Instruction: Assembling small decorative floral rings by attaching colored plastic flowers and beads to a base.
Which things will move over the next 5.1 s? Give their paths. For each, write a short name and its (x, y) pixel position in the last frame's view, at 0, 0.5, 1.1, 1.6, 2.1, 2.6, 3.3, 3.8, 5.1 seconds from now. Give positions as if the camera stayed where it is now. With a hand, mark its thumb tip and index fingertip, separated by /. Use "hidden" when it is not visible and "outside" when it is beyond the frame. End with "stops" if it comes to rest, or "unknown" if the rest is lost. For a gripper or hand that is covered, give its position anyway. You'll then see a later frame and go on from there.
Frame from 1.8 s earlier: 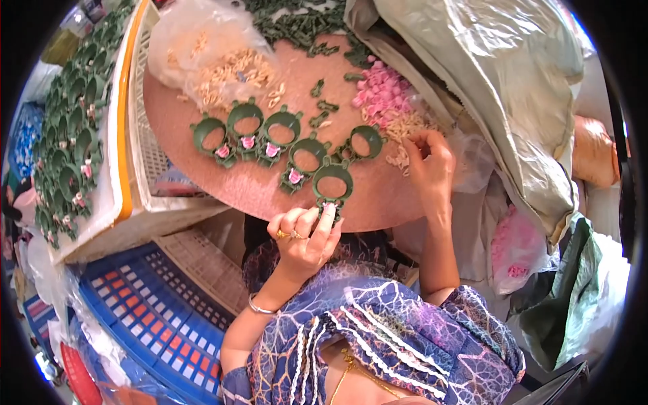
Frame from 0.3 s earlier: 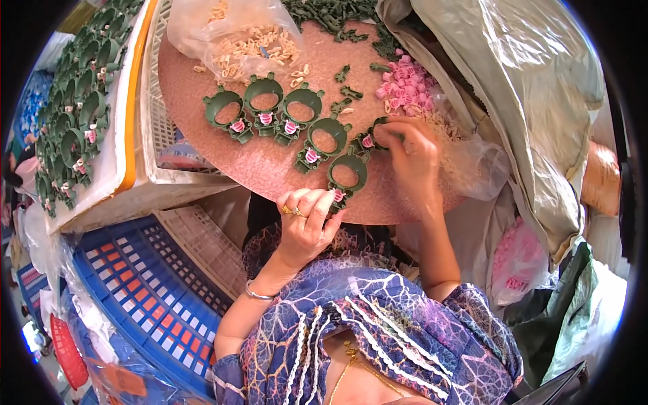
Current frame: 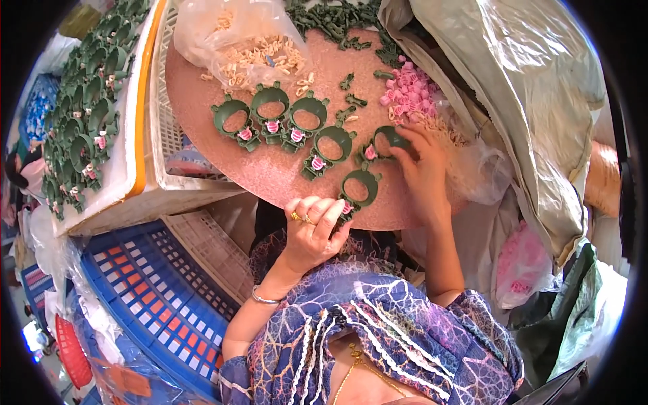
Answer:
green plastic ring base with pink flower: (328, 150) (328, 150) (328, 150) (328, 150) (328, 125) (321, 125) (318, 127) stops
green plastic ring base with pink flower: (356, 192) (340, 169) (344, 176) stops
small beige plastic flower piece: hidden hidden (368, 99) (343, 125) (337, 137) (337, 136) (322, 143) stops
left hand: (345, 220)/(342, 201) (342, 204)/(327, 177) (318, 176)/(299, 158) (321, 159)/(314, 138) (322, 162)/(314, 147) (323, 162)/(310, 150) (322, 164)/(313, 156) (323, 164)/(308, 155) (326, 169)/(312, 162)
right hand: (396, 147)/(401, 129) (366, 118)/(362, 116) (373, 103)/(366, 95) (352, 127)/(350, 123) (347, 146)/(347, 135) (335, 150)/(332, 124) (325, 144)/(334, 144) (331, 146)/(327, 137) (329, 151)/(332, 114)

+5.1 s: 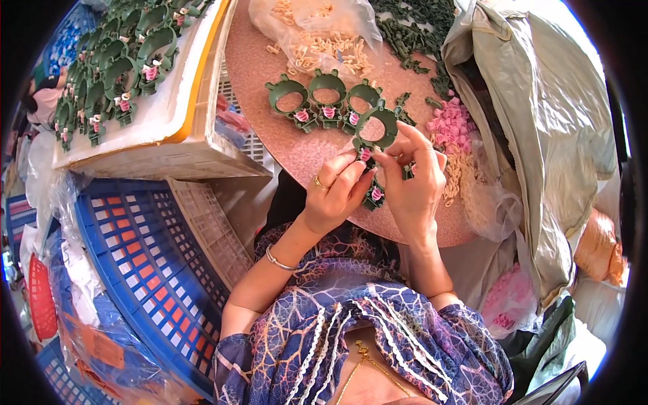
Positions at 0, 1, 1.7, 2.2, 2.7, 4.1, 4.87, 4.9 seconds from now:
green plastic ring base with pink flower: (373, 133) (381, 144) (364, 135) (377, 144) (372, 155) (378, 147) stops
small beige plastic flower piece: hidden hidden hidden hidden (351, 61) (368, 151) stops
left hand: (369, 173)/(362, 162) (368, 176)/(357, 135) (351, 170)/(319, 128) (365, 174)/(344, 134) (361, 180)/(346, 149) (373, 179)/(356, 157) (368, 177)/(342, 156) (369, 178)/(344, 157)
right hand: (378, 157)/(395, 124) (375, 162)/(393, 133) (449, 150)/(450, 145) (414, 113)/(414, 110) (353, 69)/(353, 65) (379, 151)/(376, 140) (389, 147)/(403, 117) (385, 149)/(402, 113)

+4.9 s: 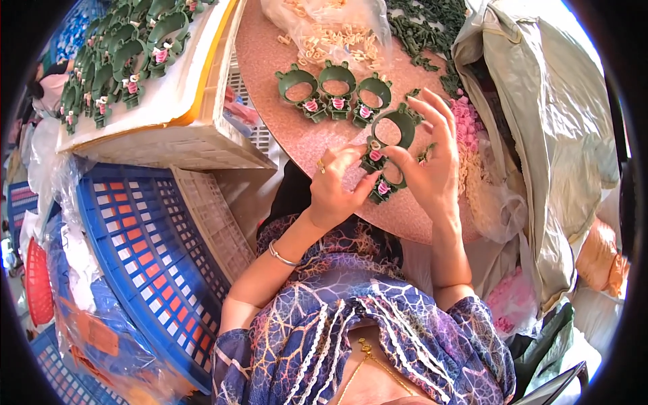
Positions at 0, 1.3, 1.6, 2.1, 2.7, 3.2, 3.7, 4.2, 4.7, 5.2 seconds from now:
green plastic ring base with pink flower: (388, 135) (356, 147) (344, 165) (351, 168) (355, 165) (350, 166) (356, 167) (363, 171) (350, 162) (351, 167)
left hand: (376, 172)/(352, 149) (330, 168)/(338, 156) (309, 176)/(323, 178) (312, 179)/(328, 179) (333, 191)/(343, 175) (338, 191)/(329, 164) (344, 193)/(340, 171) (349, 197)/(350, 181) (339, 191)/(327, 177) (337, 196)/(323, 177)
right hand: (393, 143)/(412, 107) (382, 147)/(389, 106) (391, 141)/(391, 112) (379, 158)/(375, 135) (387, 153)/(382, 144) (358, 172)/(350, 156) (362, 174)/(357, 168) (365, 183)/(361, 159) (381, 174)/(379, 146) (377, 174)/(369, 141)

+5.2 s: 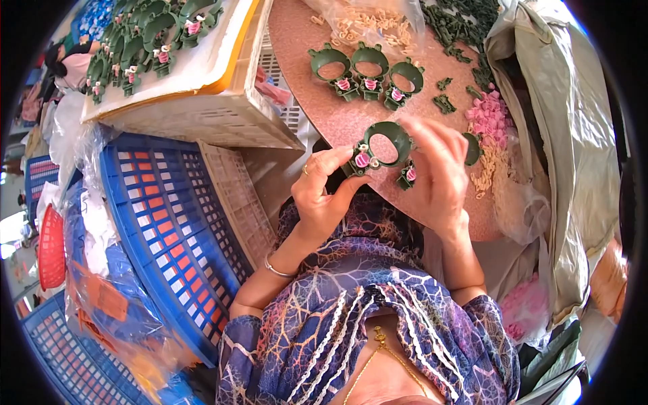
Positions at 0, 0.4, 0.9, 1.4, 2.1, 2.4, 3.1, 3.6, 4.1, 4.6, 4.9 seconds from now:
green plastic ring base with pink flower: (381, 148) (385, 152) (371, 162) (368, 168) (377, 158) (385, 151) (390, 147) (393, 145) stops
small green plastic leaf piece: hidden hidden (445, 105) (445, 105) (445, 105) (445, 105) (476, 108) (447, 144) (399, 163) (394, 160) (395, 157)
left hand: (365, 176)/(352, 156) (371, 181)/(377, 161) (337, 167)/(348, 167) (341, 169)/(352, 174) (374, 173)/(366, 152) (378, 168)/(369, 150) (384, 166)/(373, 146) (387, 167)/(375, 144) stops
right hand: (407, 156)/(400, 121) (402, 152)/(401, 127) (385, 148)/(376, 126) (380, 159)/(372, 142) (393, 165)/(387, 138) (462, 111)/(462, 103) (487, 112)/(475, 104) (448, 135)/(440, 132) (405, 172)/(407, 160) (403, 164)/(407, 157) (406, 159)/(407, 147)

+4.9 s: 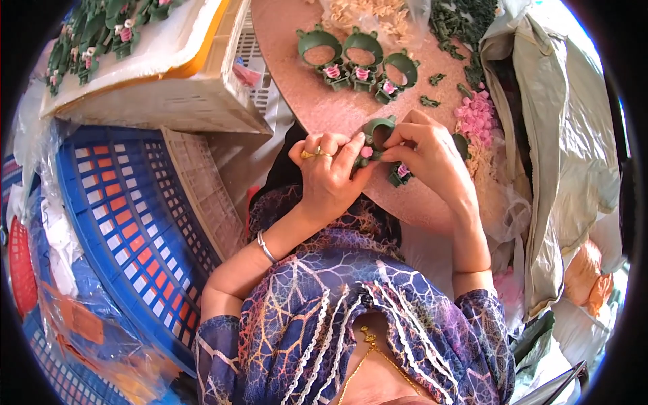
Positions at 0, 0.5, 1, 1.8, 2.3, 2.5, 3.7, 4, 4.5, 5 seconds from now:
green plastic ring base with pink flower: (377, 139) (373, 144) (375, 141) (373, 141) (373, 142) (373, 141) (381, 147) (385, 144) (167, 51) (156, 31)
small green plastic leaf piece: (429, 101) (424, 104) (405, 115) (373, 142) (370, 136) (369, 136) hidden hidden hidden hidden
left hand: (367, 164)/(363, 138) (361, 166)/(356, 142) (365, 163)/(359, 141) (370, 163)/(361, 139) (370, 163)/(364, 137) (369, 164)/(362, 137) (372, 173)/(364, 144) (361, 166)/(376, 138) (125, 95)/(169, 59) (121, 43)/(132, 62)
right hand: (389, 156)/(391, 144) (425, 111)/(432, 100) (408, 123)/(400, 107) (383, 144)/(382, 136) (381, 137)/(384, 127) (382, 136)/(387, 128) (405, 73)/(428, 25) (471, 85)/(491, 64) (481, 95)/(491, 77) (467, 90)/(478, 73)

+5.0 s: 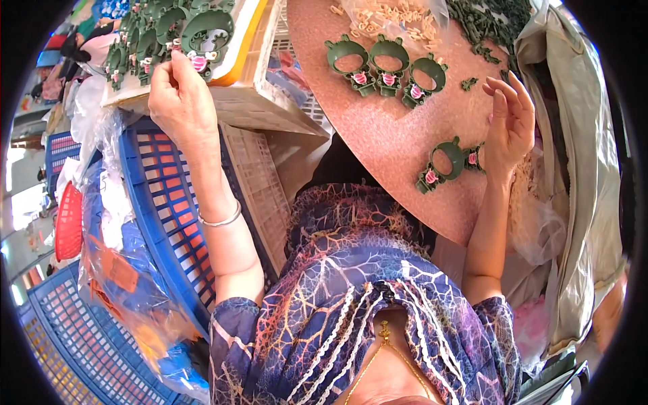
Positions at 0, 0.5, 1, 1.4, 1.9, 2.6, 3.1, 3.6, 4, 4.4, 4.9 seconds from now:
green plastic ring base with pink flower: (441, 164) (441, 164) (433, 158) (415, 136) (426, 134) (427, 130) (427, 127) stops
small beige plastic flower piece: hidden hidden hidden hidden hidden (444, 134) (446, 130) (431, 138) (435, 134) (429, 141) (440, 134)
left hand: (176, 52)/(188, 67) (357, 139)/(338, 126) (418, 184)/(418, 160) (406, 164)/(401, 140) (414, 165)/(407, 140) (416, 160)/(410, 129) stops
right hand: (498, 93)/(508, 74) (500, 94)/(507, 78) (492, 91)/(493, 78) (486, 89)/(487, 78) (459, 69)/(453, 59) (442, 140)/(443, 126) (452, 136)/(449, 122) (439, 141)/(436, 131) (435, 141)/(441, 128) (431, 144)/(431, 137) (441, 137)/(435, 131)

